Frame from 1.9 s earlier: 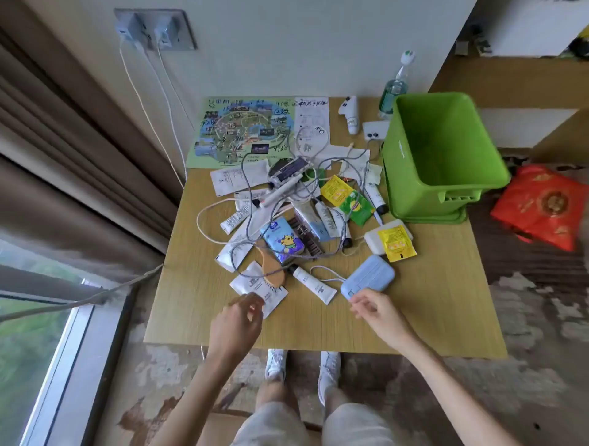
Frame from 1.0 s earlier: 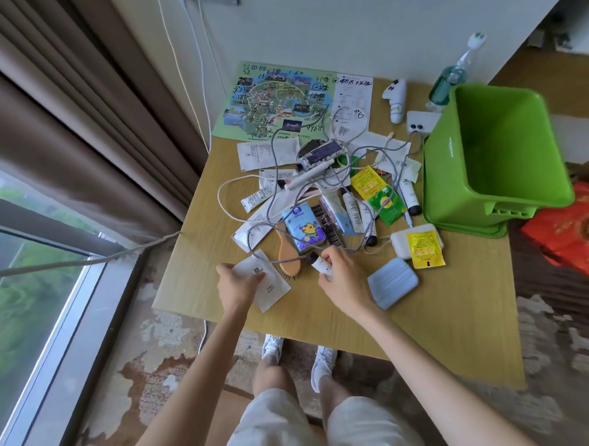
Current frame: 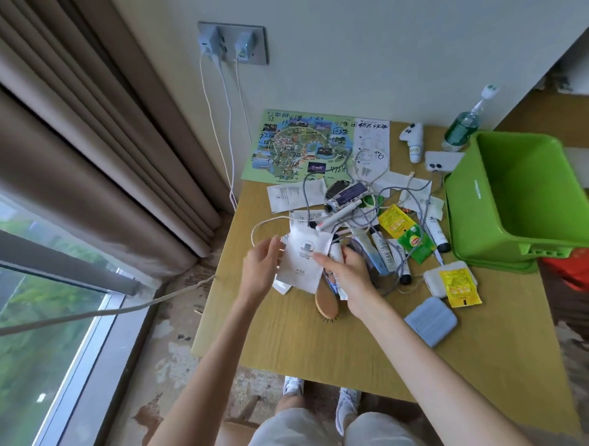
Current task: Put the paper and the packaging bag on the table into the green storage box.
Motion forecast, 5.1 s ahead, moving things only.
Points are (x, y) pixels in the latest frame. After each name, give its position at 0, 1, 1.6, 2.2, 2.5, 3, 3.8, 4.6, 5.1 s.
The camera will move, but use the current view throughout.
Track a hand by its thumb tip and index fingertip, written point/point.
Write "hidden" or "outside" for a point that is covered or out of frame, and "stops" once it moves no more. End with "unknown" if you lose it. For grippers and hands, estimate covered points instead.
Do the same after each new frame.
small white sachet: (305, 257) (302, 269) (287, 276) (233, 321) (246, 293) (333, 211) (364, 204) (557, 161) hidden
white tube with black cap: (339, 267) (338, 286) (333, 276) (283, 340) hidden hidden hidden hidden (555, 181)
long narrow white packet: (283, 284) (284, 274) (273, 297) (241, 304) (256, 259) (349, 174) (378, 167) outside outside
wide white packet: (296, 194) (296, 194) (296, 194) (296, 194) (296, 194) (296, 194) (305, 191) (445, 147) (479, 171)
left hand: (278, 239)/(283, 255) (280, 295)/(283, 277) (285, 279)/(291, 286) (229, 331)/(233, 323) (244, 306)/(254, 289) (294, 192)/(295, 199) (302, 200)/(286, 184) (450, 137)/(438, 140) (497, 153)/(486, 157)
right hand: (314, 256)/(318, 253) (317, 269)/(321, 270) (310, 277)/(325, 279) (249, 311)/(249, 318) (244, 275)/(241, 272) (332, 190)/(338, 190) (364, 186)/(370, 188) (560, 138)/(572, 139) (556, 185)/(560, 183)

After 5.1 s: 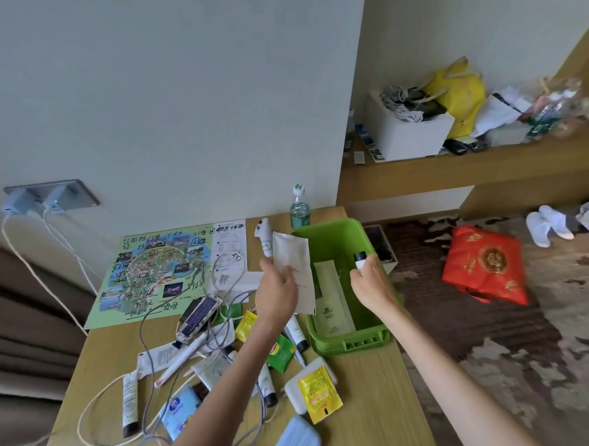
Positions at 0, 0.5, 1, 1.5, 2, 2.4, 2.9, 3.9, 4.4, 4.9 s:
white tube with black cap: (361, 261) (345, 282) (348, 305) (352, 328) stops
wide white packet: (294, 271) (323, 286) stops
long white packet with barcode: (241, 280) (241, 280) (241, 280) (241, 280) (237, 281) (231, 281) (248, 237) (272, 291) (275, 325) (271, 320)
small white sachet: (283, 300) (283, 300) (283, 300) (283, 300) (283, 300) (283, 300) (283, 300) (270, 301) (275, 298) (264, 276)
left hand: (285, 263)/(279, 268) (298, 272)/(289, 258) (262, 289)/(262, 285) (231, 325)/(236, 317) (218, 293)/(221, 284) (223, 295)/(224, 283) (214, 281)/(216, 276) (265, 285)/(263, 282) (269, 295)/(263, 284) (250, 278)/(252, 265)
right hand: (356, 269)/(361, 266) (341, 292)/(337, 274) (309, 296)/(304, 287) (263, 304)/(259, 303) (240, 287)/(252, 266) (241, 291)/(255, 273) (251, 247)/(258, 242) (272, 293)/(274, 285) (274, 325)/(279, 319) (272, 320)/(273, 314)

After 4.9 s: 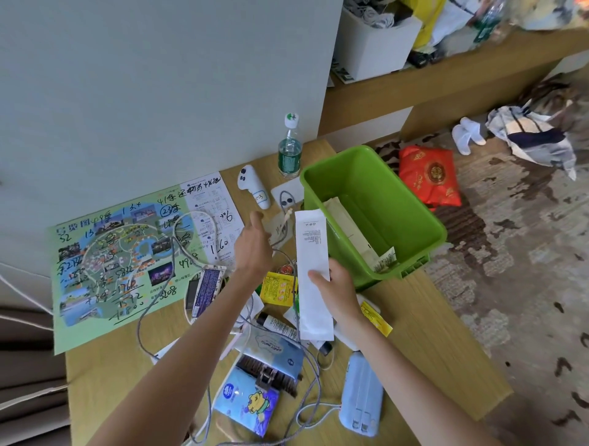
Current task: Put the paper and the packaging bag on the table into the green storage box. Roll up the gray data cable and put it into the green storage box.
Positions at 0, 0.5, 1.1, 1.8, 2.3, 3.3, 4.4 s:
long white packet with barcode: (313, 274) (288, 253) (295, 297) (301, 333) (347, 281) (351, 221) (351, 221)
small white sachet: (280, 230) (258, 244) (271, 295) (311, 314) (351, 234) (367, 225) (367, 225)
yellow tea bag packet: (375, 319) (375, 319) (375, 319) (376, 319) (365, 266) (365, 243) (365, 243)
gray data cable: (313, 377) (313, 377) (313, 377) (313, 377) (313, 377) (287, 313) (278, 269)
left hand: (262, 236)/(260, 221) (251, 263)/(249, 263) (309, 311)/(301, 292) (315, 340)/(304, 327) (341, 274)/(340, 277) (261, 320)/(268, 317) (288, 301)/(311, 315)
right hand: (311, 273)/(309, 267) (287, 251)/(283, 245) (292, 299)/(295, 290) (375, 327)/(376, 322) (359, 274)/(367, 253) (327, 296)/(321, 290) (282, 268)/(300, 275)

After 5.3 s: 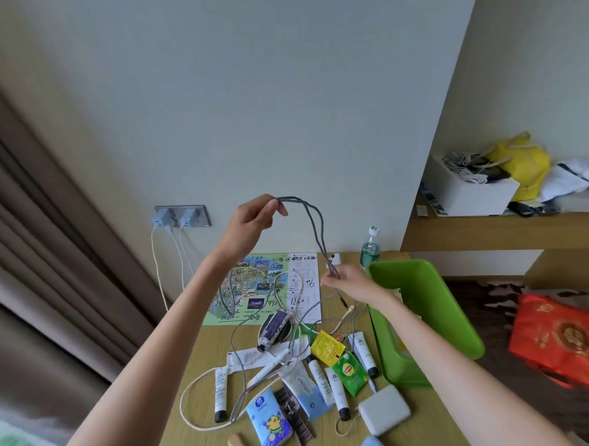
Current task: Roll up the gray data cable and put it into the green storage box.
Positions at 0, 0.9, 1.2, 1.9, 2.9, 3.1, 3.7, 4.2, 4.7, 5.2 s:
gray data cable: (308, 210) (304, 180) (311, 173) (365, 108) (234, 135) (183, 141) (151, 147) (164, 144) (222, 178) (250, 254)
left hand: (274, 201)/(284, 215) (282, 240)/(288, 231) (303, 193)/(309, 190) (342, 118)/(349, 127) (203, 79)/(226, 77) (147, 82)/(174, 76) (205, 137)/(210, 146) (217, 143)/(222, 166) (246, 173)/(263, 185) (262, 234)/(264, 252)
right hand: (321, 282)/(322, 288) (354, 185)/(341, 194) (347, 162)/(335, 172) (373, 159)/(368, 180) (304, 180)/(292, 213) (287, 209)/(284, 217) (231, 118)/(223, 128) (233, 115)/(226, 129) (255, 186)/(253, 211) (276, 289)/(276, 291)

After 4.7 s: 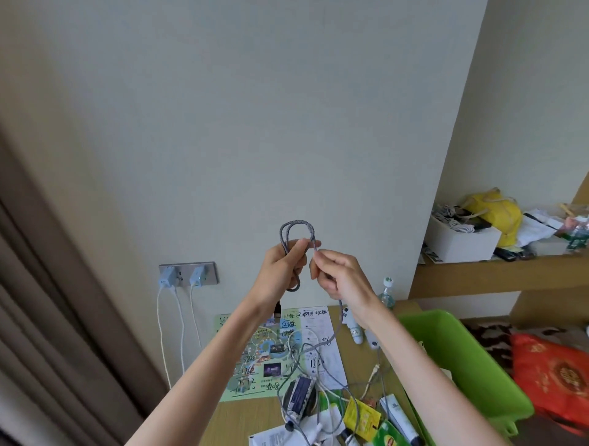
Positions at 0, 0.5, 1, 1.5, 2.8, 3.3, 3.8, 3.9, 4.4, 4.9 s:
gray data cable: (295, 246) (300, 305) (254, 423) outside outside outside (212, 434) (230, 443) outside outside
left hand: (305, 238)/(318, 248) (309, 297)/(312, 317) (261, 415)/outside outside (276, 435)/outside (234, 427)/outside (215, 411)/(215, 438) (234, 417)/(235, 444) outside outside/(302, 445)
right hand: (314, 251)/(314, 276) (319, 356)/(319, 359) (320, 431)/(320, 433) outside outside outside (303, 440)/(299, 437) outside/(293, 445) (293, 435)/(301, 434) (306, 432)/outside

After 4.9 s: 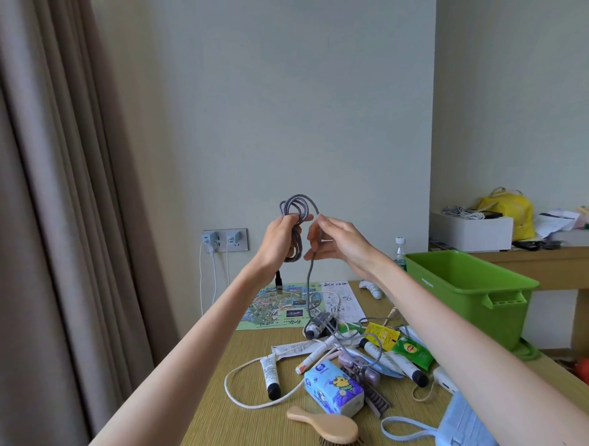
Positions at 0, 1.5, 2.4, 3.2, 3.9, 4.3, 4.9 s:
gray data cable: (295, 223) (242, 240) (304, 256) (290, 230) (287, 240) (267, 245) (303, 259)
left hand: (295, 214)/(313, 220) (242, 229)/(245, 234) (318, 250)/(312, 260) (295, 215)/(310, 219) (288, 225)/(293, 228) (268, 230)/(275, 238) (308, 234)/(316, 257)
right hand: (317, 217)/(310, 238) (316, 241)/(312, 245) (307, 233)/(310, 219) (313, 236)/(315, 242) (309, 248)/(315, 260) (328, 267)/(342, 275) (321, 236)/(320, 245)

